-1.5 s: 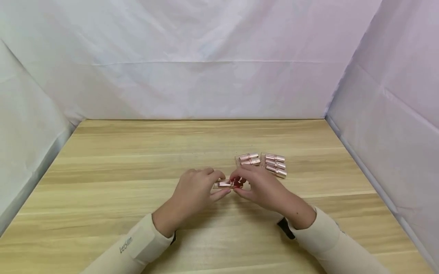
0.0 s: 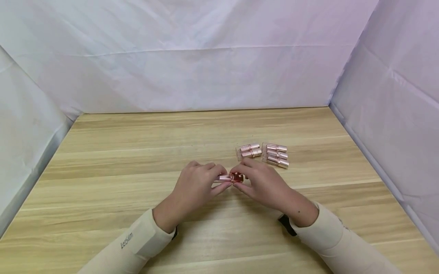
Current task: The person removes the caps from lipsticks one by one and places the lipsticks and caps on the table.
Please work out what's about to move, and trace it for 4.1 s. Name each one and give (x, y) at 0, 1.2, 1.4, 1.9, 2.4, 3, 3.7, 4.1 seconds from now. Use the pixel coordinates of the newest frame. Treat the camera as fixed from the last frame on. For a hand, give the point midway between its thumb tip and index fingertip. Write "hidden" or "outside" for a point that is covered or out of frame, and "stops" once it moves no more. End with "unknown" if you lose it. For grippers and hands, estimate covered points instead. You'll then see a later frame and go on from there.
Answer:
left hand: (228, 181) (228, 181) (227, 180) (225, 179) (222, 179) (217, 176) (217, 178) (218, 180)
right hand: (232, 182) (234, 183) (236, 182) (238, 182) (242, 179) (242, 180) (240, 183) (234, 182)

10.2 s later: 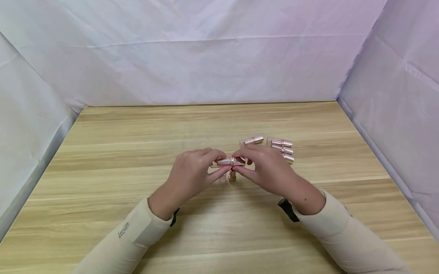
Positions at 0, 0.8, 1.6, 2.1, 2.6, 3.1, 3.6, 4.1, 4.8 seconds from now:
rose-gold lipstick tube: (232, 161) (232, 162) (232, 163) (233, 163) (232, 163) (236, 162) (239, 159) (240, 154) (239, 159)
left hand: (227, 165) (227, 165) (227, 166) (228, 166) (228, 167) (226, 166) (222, 161) (218, 158) (217, 160)
right hand: (233, 166) (233, 166) (233, 167) (234, 167) (234, 167) (237, 165) (240, 162) (241, 158) (239, 165)

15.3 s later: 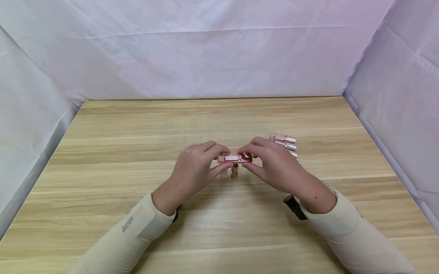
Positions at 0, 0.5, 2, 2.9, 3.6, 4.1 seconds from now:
rose-gold lipstick tube: (239, 158) (238, 158) (247, 153) (240, 149) (240, 151) (239, 152)
clear lipstick cap: (228, 158) (227, 158) (222, 153) (220, 149) (217, 147) (213, 149)
left hand: (230, 161) (230, 161) (224, 155) (219, 153) (216, 152) (211, 154)
right hand: (240, 161) (240, 161) (247, 156) (241, 154) (239, 158) (239, 157)

